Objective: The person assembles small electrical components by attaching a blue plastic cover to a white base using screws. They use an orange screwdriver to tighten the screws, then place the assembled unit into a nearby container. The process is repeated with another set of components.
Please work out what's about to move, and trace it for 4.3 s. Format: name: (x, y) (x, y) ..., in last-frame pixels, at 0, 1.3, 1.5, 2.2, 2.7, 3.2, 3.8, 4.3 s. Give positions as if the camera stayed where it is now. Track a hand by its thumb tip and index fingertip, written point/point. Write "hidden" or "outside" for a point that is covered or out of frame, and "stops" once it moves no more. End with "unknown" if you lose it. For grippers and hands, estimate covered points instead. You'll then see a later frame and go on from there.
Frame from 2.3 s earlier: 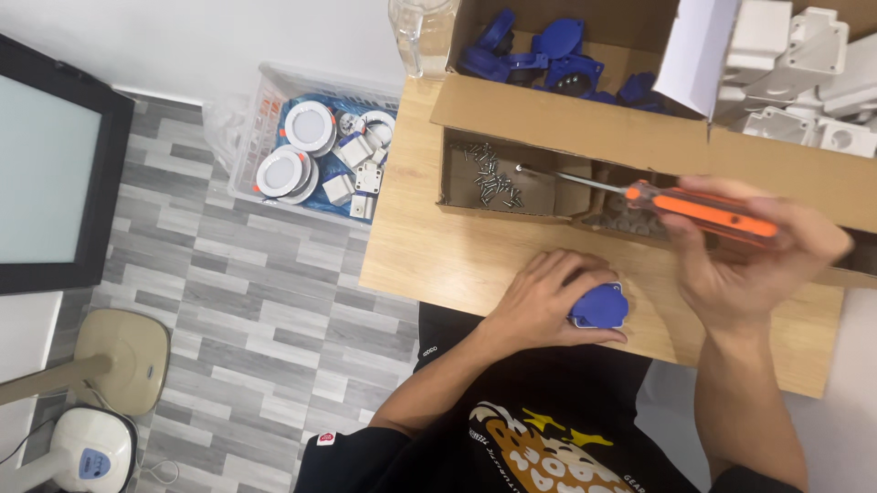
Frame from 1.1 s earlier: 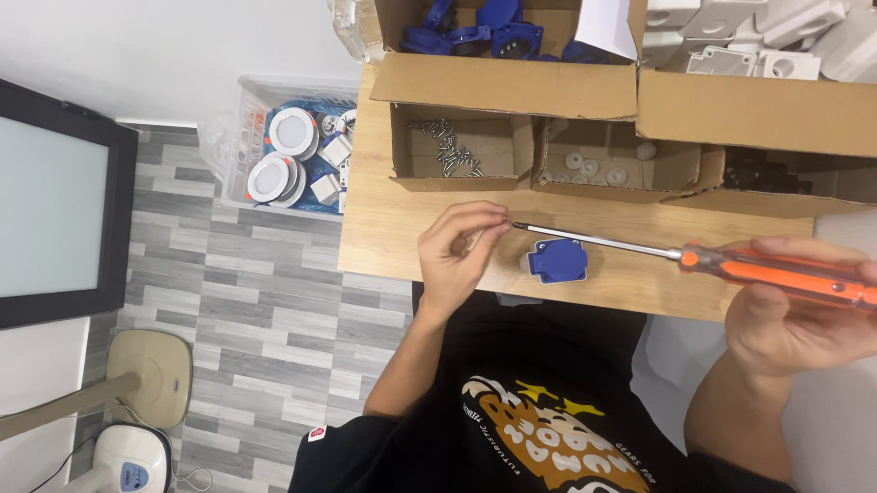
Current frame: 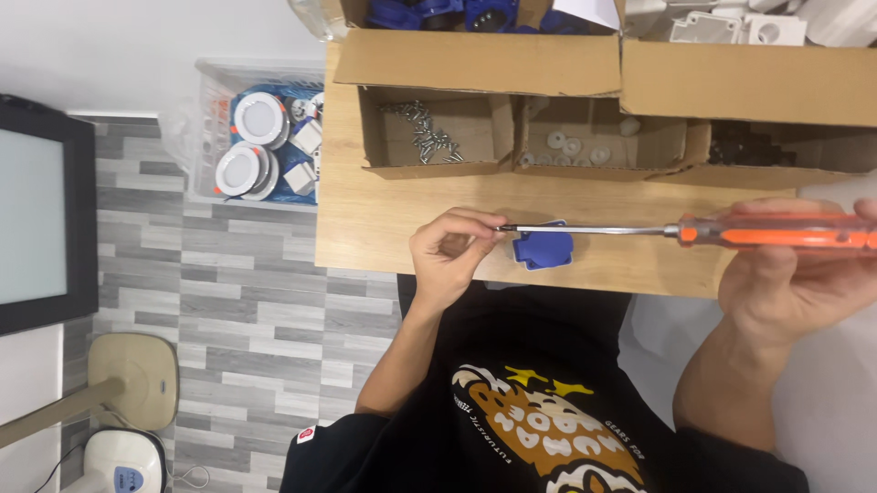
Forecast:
orange screwdriver: (699, 231) (682, 238) (677, 244) (681, 275) (671, 268) (669, 281) (664, 274) (660, 288)
small silver screw: (499, 229) (571, 249) (571, 250) stops
left hand: (501, 238)/(490, 236) (538, 278)/(563, 227) stops
right hand: (775, 241)/(859, 204) (748, 268)/(828, 197) (705, 266)/(806, 203) (770, 269)/(674, 242) (634, 288)/(738, 215) (747, 282)/(639, 267) (607, 296)/(734, 266) (700, 320)/(662, 285)

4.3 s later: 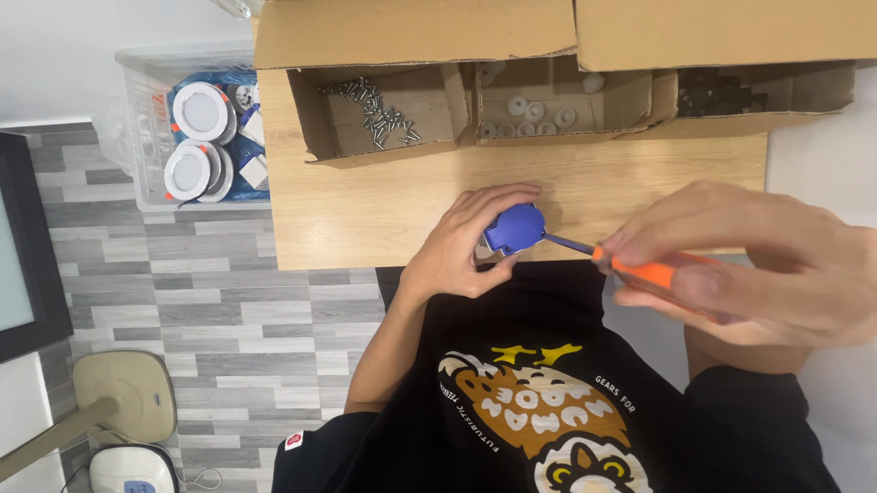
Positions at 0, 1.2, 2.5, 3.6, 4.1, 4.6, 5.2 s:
orange screwdriver: (630, 266) (627, 256) (627, 279) (625, 241) (693, 247) (585, 119) (476, 87)
left hand: (513, 259)/(533, 198) (514, 261)/(534, 200) (523, 254)/(534, 197) (530, 257)/(531, 197) (528, 251)/(523, 192) (531, 252)/(517, 183) (526, 251)/(514, 185)
right hand: (674, 295)/(632, 263) (573, 308)/(651, 242) (651, 279)/(614, 271) (592, 244)/(657, 198) (681, 240)/(744, 215) (629, 131)/(658, 98) (500, 101)/(541, 67)

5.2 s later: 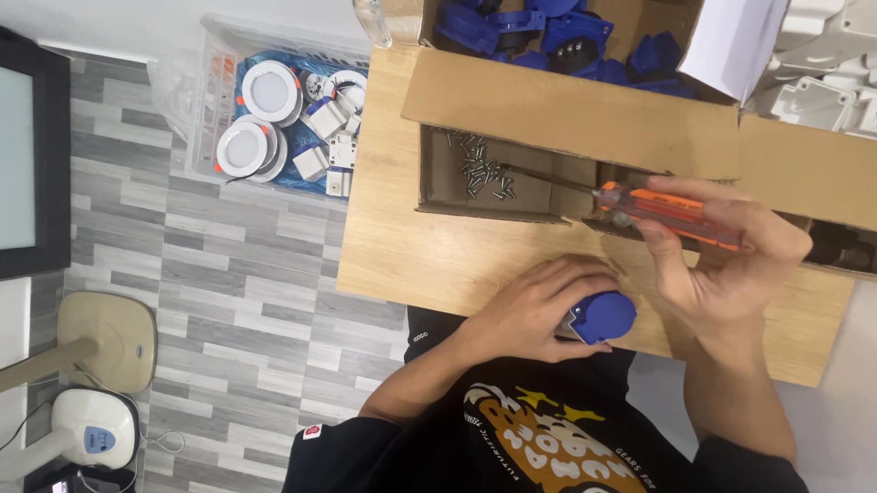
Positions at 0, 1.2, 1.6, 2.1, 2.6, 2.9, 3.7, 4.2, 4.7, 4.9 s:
orange screwdriver: (625, 201) (777, 369) (775, 374) (772, 387) (785, 372) (807, 395) (823, 413) (767, 420) (769, 409) (786, 425)
small silver screw: (499, 166) (562, 303) (560, 306) (559, 305) (575, 326) (600, 337) (651, 359) (656, 370) (655, 368) (667, 377)
left hand: (611, 354)/(616, 287) (557, 313)/(555, 293) (557, 312)/(555, 301) (554, 306)/(555, 297) (575, 337)/(573, 332) (595, 376)/(631, 338) (621, 374)/(622, 308) stops
right hand: (646, 222)/(708, 210) (876, 417)/outside (870, 425)/outside (853, 437)/outside outside/(856, 366) outside outside (784, 439)/(827, 412) (692, 421)/(854, 403) (815, 456)/(831, 426)

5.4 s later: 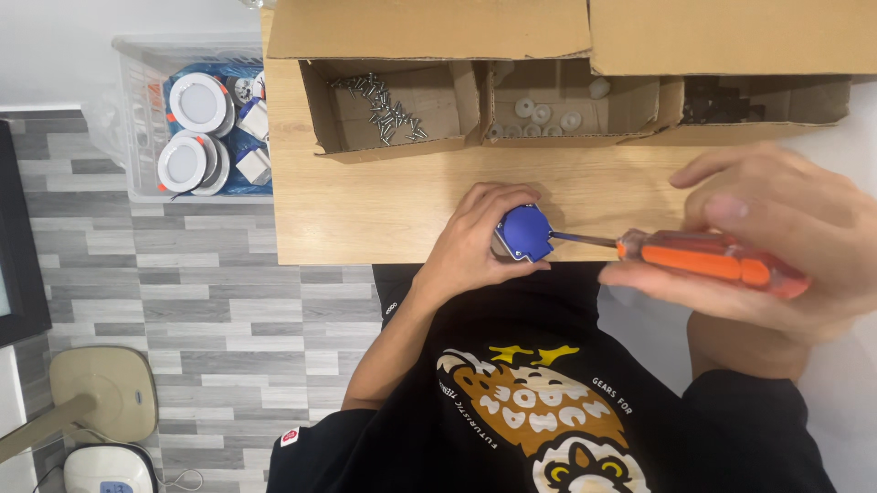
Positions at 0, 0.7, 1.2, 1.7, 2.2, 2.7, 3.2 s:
orange screwdriver: (658, 251) (649, 257) (648, 252) (645, 250) (710, 280) (642, 252) (670, 289)
small silver screw: (551, 233) (557, 233) (584, 229) (591, 229) (611, 225) (600, 228) hidden
right hand: (608, 269)/(709, 213) (643, 295)/(695, 236) (603, 296)/(665, 231) (627, 284)/(648, 228) (658, 281)/(655, 233) (596, 280)/(628, 213) (715, 267)/(648, 274)

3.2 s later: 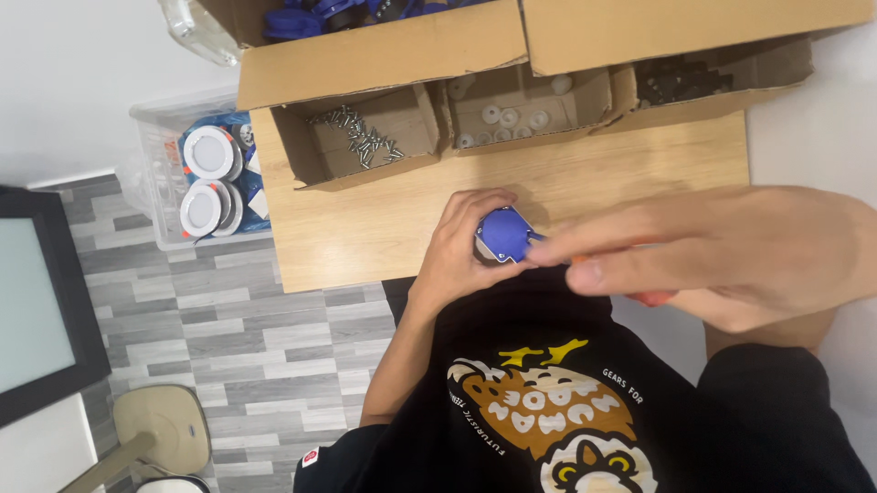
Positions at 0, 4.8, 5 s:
orange screwdriver: (617, 281) hidden (841, 248)

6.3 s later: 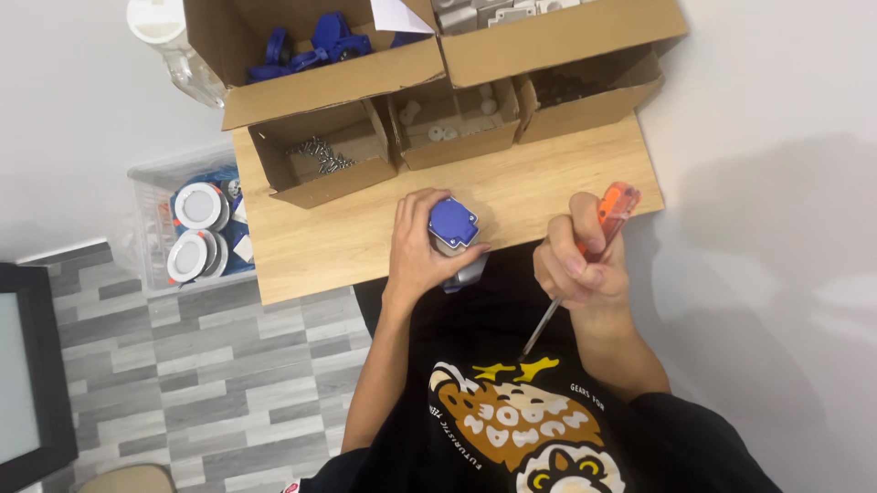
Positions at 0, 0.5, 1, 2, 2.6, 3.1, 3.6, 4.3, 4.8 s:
orange screwdriver: (581, 267) (581, 252) (562, 226) (529, 230) (508, 217) (521, 235) (521, 234) (511, 241) (509, 236)
white socket base with blue cover: (452, 226) (452, 227) (444, 215) (470, 228) (455, 223) (459, 236) (461, 230) (455, 234) (454, 235)
left hand: (488, 250)/(448, 195) (486, 239)/(449, 193) (471, 238)/(430, 186) (475, 269)/(440, 180) (455, 251)/(443, 199) (457, 249)/(447, 198) (461, 270)/(439, 194) (451, 252)/(436, 198) (454, 278)/(426, 197)
right hand: (579, 284)/(598, 250) (572, 268)/(594, 239) (545, 240)/(567, 215) (492, 261)/(493, 202) (496, 229)/(476, 194) (491, 269)/(485, 196) (485, 265)/(478, 197) (488, 257)/(481, 185) (489, 262)/(479, 204)

